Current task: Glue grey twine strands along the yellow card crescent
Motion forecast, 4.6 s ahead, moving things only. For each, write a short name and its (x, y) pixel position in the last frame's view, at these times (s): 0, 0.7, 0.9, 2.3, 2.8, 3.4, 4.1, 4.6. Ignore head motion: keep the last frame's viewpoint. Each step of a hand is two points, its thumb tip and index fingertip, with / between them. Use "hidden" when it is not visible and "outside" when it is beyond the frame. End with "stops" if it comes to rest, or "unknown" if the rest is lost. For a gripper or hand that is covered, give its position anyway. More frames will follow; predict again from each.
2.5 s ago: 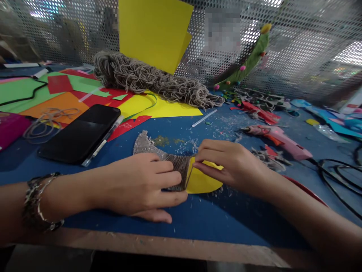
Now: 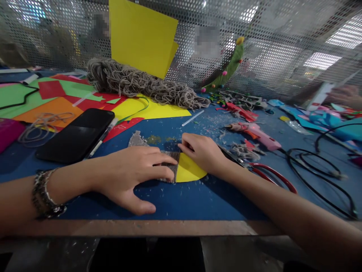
yellow card crescent partly covered in twine: (176, 168) (177, 167) (177, 167) (195, 170) (187, 182) (189, 177) (190, 176) (191, 179)
grey twine strand: (178, 165) (178, 165) (178, 165) (196, 157) (183, 174) (182, 167) stops
left hand: (154, 208)/(172, 180) (158, 213)/(179, 170) (157, 211)/(176, 173) (171, 155)/(178, 153) (160, 177)/(167, 176) (161, 202)/(182, 184) (157, 203)/(179, 180) (189, 159)/(183, 158)
right hand: (181, 145)/(188, 149) (181, 144)/(188, 149) (182, 145)/(188, 149) (201, 153)/(217, 157) (186, 171)/(197, 171) (181, 153)/(192, 154) (182, 150)/(191, 154) (183, 144)/(195, 150)

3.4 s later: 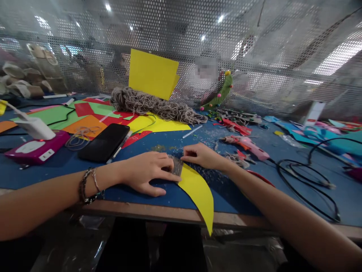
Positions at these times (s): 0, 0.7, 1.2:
left hand: (165, 192)/(181, 181) (162, 191)/(179, 177) (186, 162)/(182, 162)
right hand: (181, 158)/(190, 160) (181, 157)/(189, 160) (182, 151)/(191, 156)

